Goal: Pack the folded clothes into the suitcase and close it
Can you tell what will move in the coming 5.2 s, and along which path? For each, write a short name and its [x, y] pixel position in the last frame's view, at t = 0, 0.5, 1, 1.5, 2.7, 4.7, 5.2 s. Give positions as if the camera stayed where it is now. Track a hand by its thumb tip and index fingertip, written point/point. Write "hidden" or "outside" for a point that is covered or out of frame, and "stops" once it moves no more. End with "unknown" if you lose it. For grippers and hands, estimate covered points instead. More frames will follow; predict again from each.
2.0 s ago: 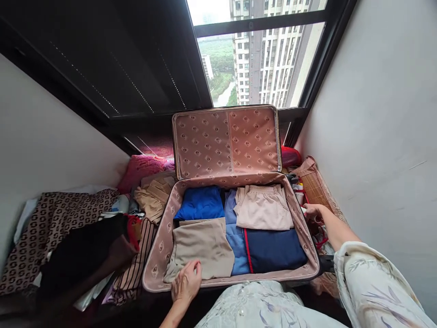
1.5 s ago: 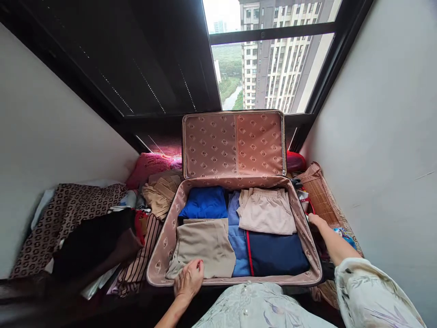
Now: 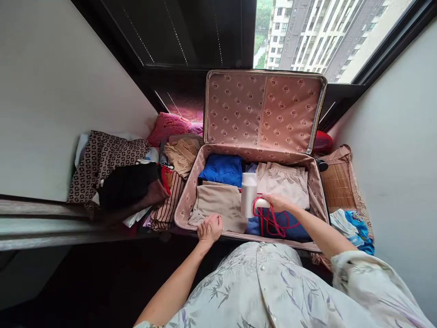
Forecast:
silver hair dryer with red cord: [251, 197] [251, 188] stops
left hand: [218, 218]/[220, 219] [219, 218]/[220, 219] [218, 218]/[220, 220] [218, 218]/[219, 220] [257, 209]/[250, 196] [239, 192]/[234, 188] [237, 198]/[240, 193]
right hand: [267, 210]/[257, 203] [265, 199]/[260, 185] [272, 202]/[265, 192] [278, 216]/[270, 200] [250, 230]/[252, 224] [256, 231]/[255, 229] [263, 234]/[261, 233]

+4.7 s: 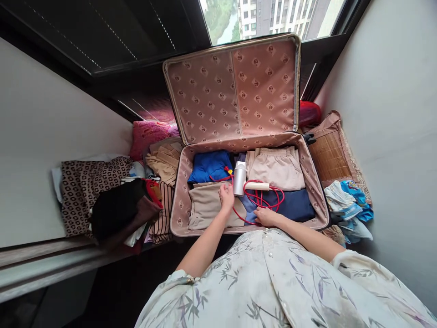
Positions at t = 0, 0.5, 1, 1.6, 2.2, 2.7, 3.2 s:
small blue and white patterned cloth: [347, 199] [347, 199] [347, 199] [345, 195] [362, 187] [285, 174] [235, 158]
left hand: [232, 188]/[226, 184] [231, 192]/[234, 187] [232, 195]/[230, 191] [225, 218]/[225, 213] [210, 219]/[210, 211] [205, 220]/[207, 212] [179, 235]/[185, 225]
right hand: [255, 221]/[255, 219] [263, 222]/[261, 221] [272, 216]/[268, 215] [338, 194]/[359, 185] [362, 185]/[368, 179] [289, 174]/[292, 163] [236, 157]/[239, 158]

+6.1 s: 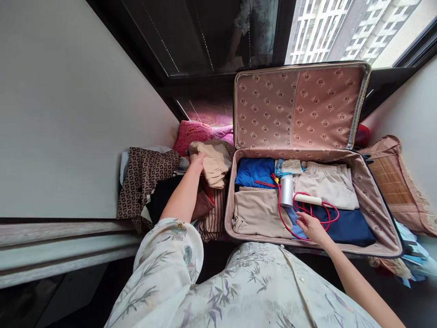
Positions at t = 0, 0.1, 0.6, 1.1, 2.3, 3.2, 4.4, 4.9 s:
tan elastic-waist shorts: [212, 162] [209, 153] [284, 212] [272, 214] [267, 160] [272, 165] stops
off-white folded garment: [226, 164] [226, 164] [226, 164] [226, 164] [226, 164] [215, 154] [249, 158] [280, 199]
left hand: [209, 152]/[206, 152] [208, 148]/[206, 147] [256, 200]/[262, 197] [245, 209]/[247, 206] [259, 177]/[256, 162] [219, 175]/[218, 166] [234, 146]/[238, 148] [246, 195]/[248, 195]
right hand: [296, 221]/[293, 215] [296, 220]/[293, 214] [316, 197]/[292, 189] unknown

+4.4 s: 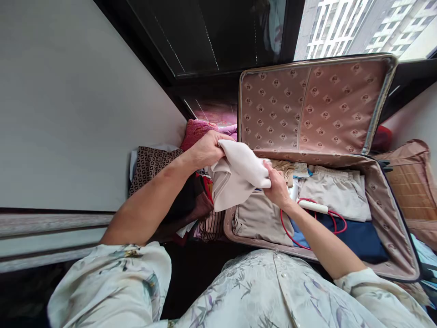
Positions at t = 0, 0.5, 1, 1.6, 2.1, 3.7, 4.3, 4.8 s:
off-white folded garment: [236, 172] [270, 210] [266, 201] [261, 213] [256, 213] [265, 219] stops
left hand: [230, 153]/[235, 154] [245, 200]/[247, 200] [240, 193]/[244, 195] [266, 228]/[270, 205] [266, 245]/[271, 226] [253, 234]/[262, 220] [243, 219]/[250, 200] [252, 215]/[248, 204]
right hand: [261, 183]/[259, 163] [297, 216]/[295, 217] [297, 203]/[296, 207] [263, 212]/[262, 213] [265, 222]/[267, 218] [280, 225]/[273, 211] [271, 239]/[264, 221] [261, 220]/[259, 213]

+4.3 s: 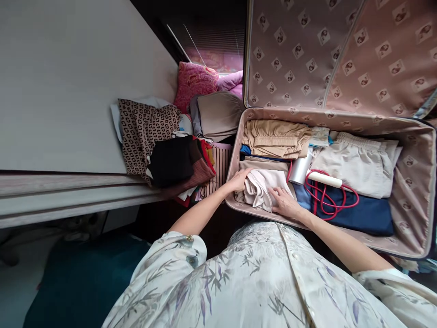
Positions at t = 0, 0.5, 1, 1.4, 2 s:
left hand: [244, 188]/[253, 169] [254, 185]/[251, 173] [253, 186]/[253, 176] [250, 183]/[252, 171] [257, 193]/[268, 177]
right hand: [272, 208]/[266, 190] [263, 190]/[262, 182] [272, 180]/[269, 178] [274, 182]/[270, 180] [268, 203]/[262, 195]

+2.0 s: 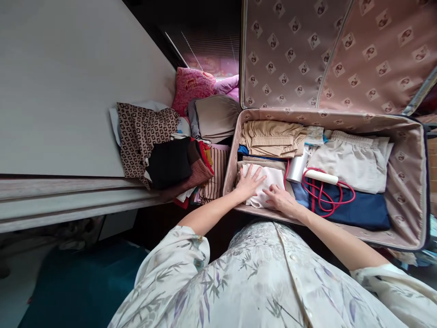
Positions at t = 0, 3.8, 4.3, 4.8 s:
light beige folded trousers: [216, 117] hidden [378, 188] [364, 194]
left hand: [256, 191]/[266, 176] [293, 173]/[283, 170] [321, 174]/[337, 181] [327, 202]/[321, 185]

